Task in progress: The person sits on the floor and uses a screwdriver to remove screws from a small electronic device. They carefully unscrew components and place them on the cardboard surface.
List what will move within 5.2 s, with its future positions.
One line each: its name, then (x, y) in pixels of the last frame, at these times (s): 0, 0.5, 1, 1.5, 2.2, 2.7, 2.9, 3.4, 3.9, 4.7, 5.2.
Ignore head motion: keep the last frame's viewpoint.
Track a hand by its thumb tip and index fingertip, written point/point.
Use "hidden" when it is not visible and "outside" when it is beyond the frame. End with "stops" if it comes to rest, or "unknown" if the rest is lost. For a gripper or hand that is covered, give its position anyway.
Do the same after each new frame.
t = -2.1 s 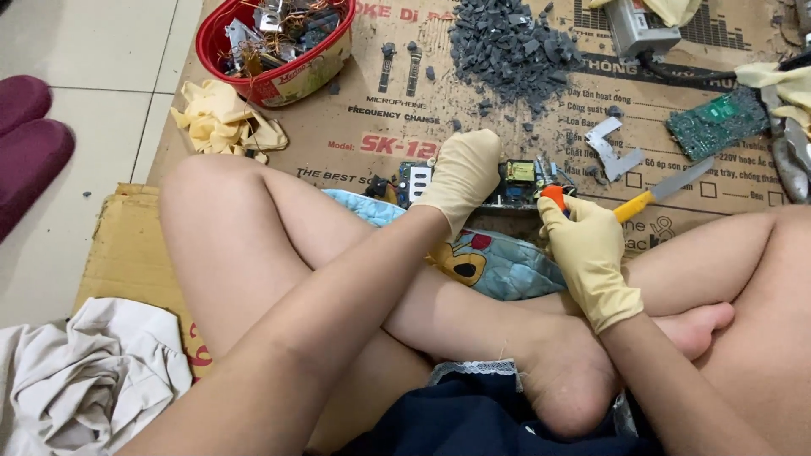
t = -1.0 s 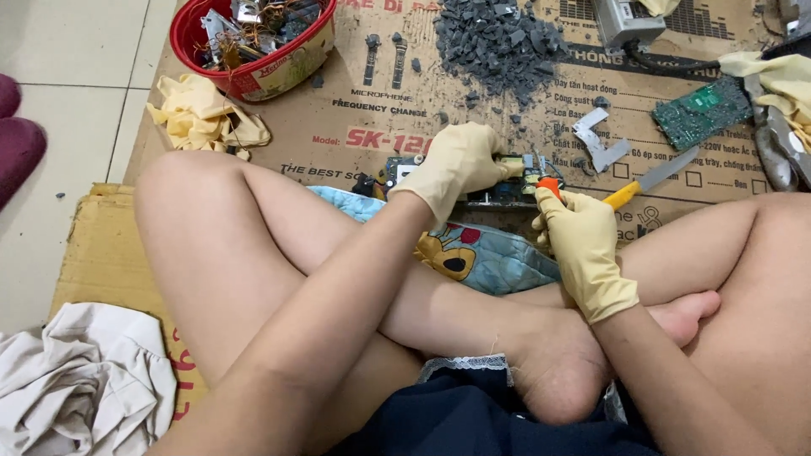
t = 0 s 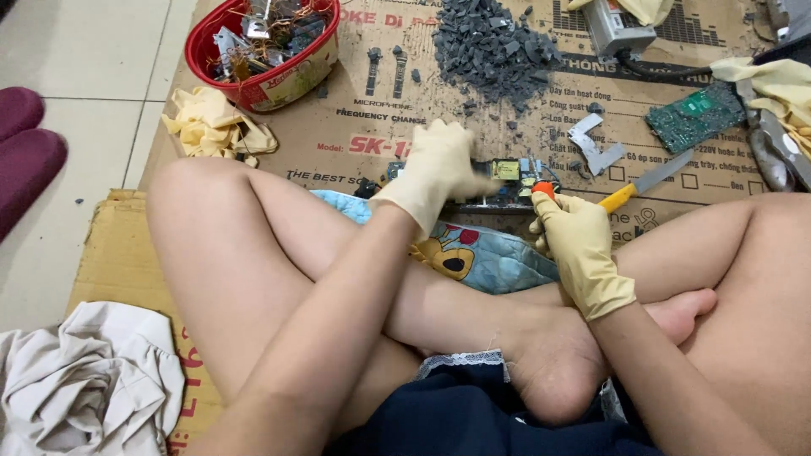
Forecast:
orange-handled screwdriver: (542, 191) (555, 208) (541, 236) (541, 238) (549, 236) (536, 243) (537, 240) (533, 241) (522, 230) (546, 224) (542, 222)
long dark circuit board with components: (474, 184) (468, 197) (469, 199) stops
left hand: (496, 192)/(469, 157) (495, 220)/(472, 170) (483, 217)/(470, 188) (477, 214)/(473, 185) (481, 214)/(481, 187) (479, 212)/(477, 188) (478, 208)/(480, 188) (474, 203)/(476, 184) (470, 195)/(479, 185) (477, 180)/(480, 183) (469, 184)/(479, 191)
right hand: (539, 192)/(540, 206) (554, 209)/(563, 198) (537, 238)/(545, 216) (535, 244)/(543, 221) (556, 233)/(554, 230) (530, 256)/(540, 224) (531, 248)/(539, 222) (528, 244)/(533, 223) (516, 239)/(522, 219) (547, 230)/(552, 218) (543, 219)/(547, 218)

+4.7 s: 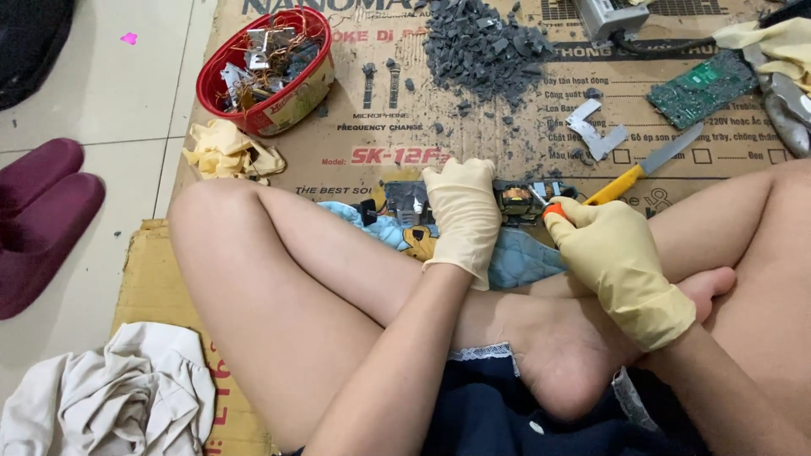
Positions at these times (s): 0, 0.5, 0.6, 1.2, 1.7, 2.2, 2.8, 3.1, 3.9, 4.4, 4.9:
orange-handled screwdriver: (554, 214) (551, 212) (539, 207) (520, 222) (506, 218) (510, 208) (510, 214) (512, 214) (512, 206) (508, 207) (504, 209)
left hand: (481, 176)/(485, 179) (475, 182)/(484, 187) (479, 195)/(483, 185) (489, 206)/(486, 189) (495, 198)/(493, 182) (494, 192)/(492, 179) (493, 193)/(492, 183) (493, 189)/(493, 181) (486, 183)/(482, 175) (494, 164)/(491, 166) (480, 178)/(468, 181)
right hand: (555, 219)/(561, 207) (551, 209)/(557, 208) (532, 214)/(547, 194) (512, 230)/(524, 217) (505, 219)/(500, 227) (508, 209)/(507, 222) (507, 209)/(505, 229) (496, 212)/(500, 228) (492, 203)/(503, 212) (495, 215)/(515, 207) (496, 211)/(507, 212)

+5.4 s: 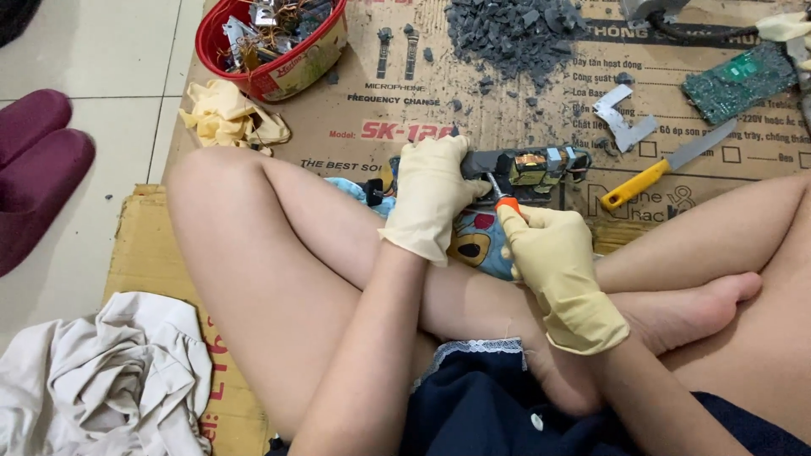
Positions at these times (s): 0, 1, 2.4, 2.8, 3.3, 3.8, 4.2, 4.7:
orange-handled screwdriver: (508, 208) (513, 216) (537, 183) (556, 182) (513, 130) (549, 120) (551, 120) (531, 188)
left hand: (480, 191)/(466, 166) (496, 193)/(479, 169) (496, 195)/(472, 118) (490, 201)/(485, 106) (499, 206)/(491, 174) (500, 197)/(503, 146) (503, 195)/(503, 144) (495, 197)/(473, 170)
right hand: (505, 212)/(513, 211) (509, 223)/(514, 223) (537, 184)/(540, 189) (552, 183)/(542, 196) (487, 148)/(496, 153) (515, 124)/(527, 142) (524, 124)/(526, 136) (528, 188)/(528, 168)

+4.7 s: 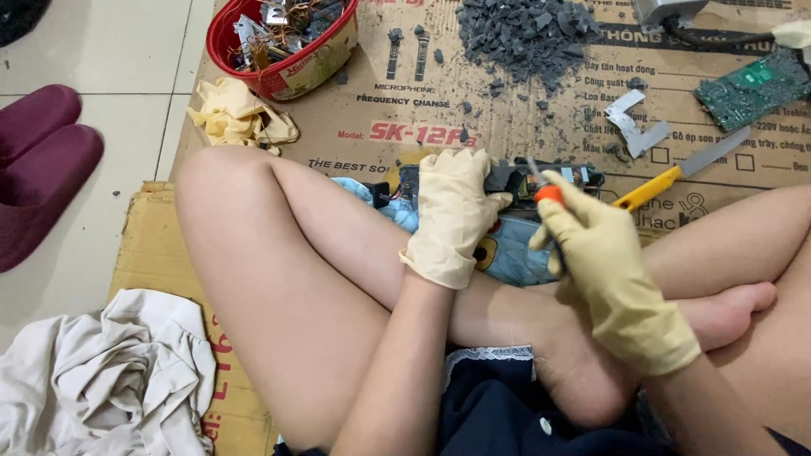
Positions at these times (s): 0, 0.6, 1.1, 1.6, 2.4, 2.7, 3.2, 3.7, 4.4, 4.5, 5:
orange-handled screwdriver: (549, 196) (531, 228) (523, 224) (528, 217) (541, 208) (535, 223) (534, 208) (529, 199) (521, 217) (520, 215) (524, 223)
left hand: (509, 203)/(488, 176) (499, 198)/(488, 177) (495, 198)/(488, 179) (494, 195)/(491, 176) (492, 191)/(492, 177) (490, 191)/(494, 176) (491, 195)/(494, 174) (499, 178)/(499, 166) (495, 185)/(496, 170) (495, 184)/(496, 168) (522, 172)/(503, 166)
right hand: (546, 197)/(546, 176) (522, 238)/(529, 215) (520, 233)/(519, 212) (527, 223)/(526, 194) (538, 213)/(540, 200) (530, 228)/(537, 209) (534, 203)/(533, 207) (533, 191)/(530, 207) (519, 223)/(521, 194) (520, 229)/(523, 191) (522, 233)/(525, 199)

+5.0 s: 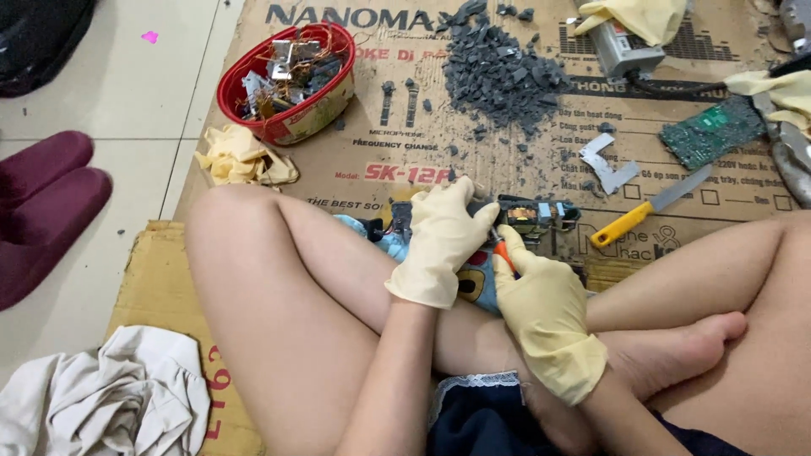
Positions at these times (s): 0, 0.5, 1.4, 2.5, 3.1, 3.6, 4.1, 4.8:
orange-handled screwdriver: (502, 253) (502, 256) (506, 257) (505, 253) (500, 249) (526, 247) (515, 251) (522, 252)
left hand: (497, 208)/(481, 203) (491, 205)/(471, 202) (496, 209)/(477, 206) (496, 204)/(479, 209) (500, 193)/(486, 194) (489, 224)/(464, 213) (481, 227)/(461, 207) (482, 232)/(462, 209)
right hand: (501, 263)/(502, 232) (501, 265)/(500, 230) (501, 267)/(506, 234) (501, 264)/(504, 232) (494, 257)/(501, 224) (519, 259)/(521, 231) (511, 257)/(518, 242) (520, 252)/(520, 243)

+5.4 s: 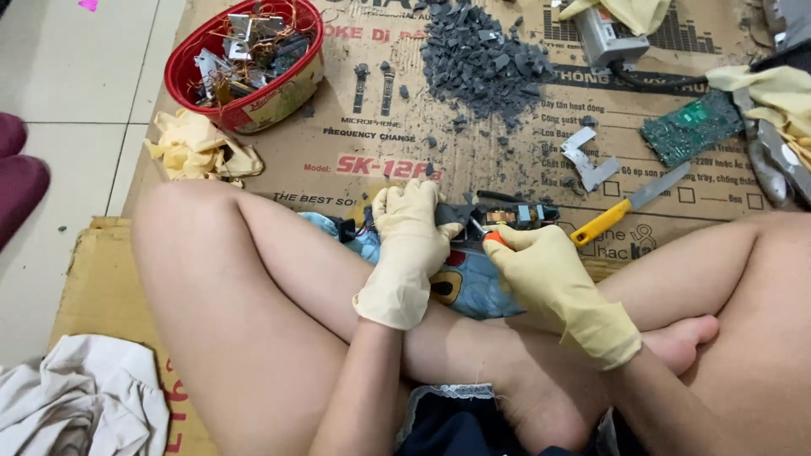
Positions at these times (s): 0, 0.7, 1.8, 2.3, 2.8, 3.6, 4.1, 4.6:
orange-handled screwdriver: (493, 239) (496, 249) (500, 254) (499, 245) (505, 257) (505, 259) (491, 257) (509, 245)
left hand: (459, 229)/(438, 205) (459, 228)/(440, 202) (461, 228)/(441, 204) (466, 227)/(443, 205) (470, 218)/(455, 207) (480, 258)/(455, 189) (468, 231)/(456, 200) (458, 218)/(450, 224)
right hand: (490, 240)/(492, 234) (496, 253)/(495, 247) (500, 255)/(501, 243) (493, 252)/(499, 235) (500, 264)/(506, 244) (504, 267)/(509, 246) (485, 266)/(489, 242) (511, 251)/(513, 235)

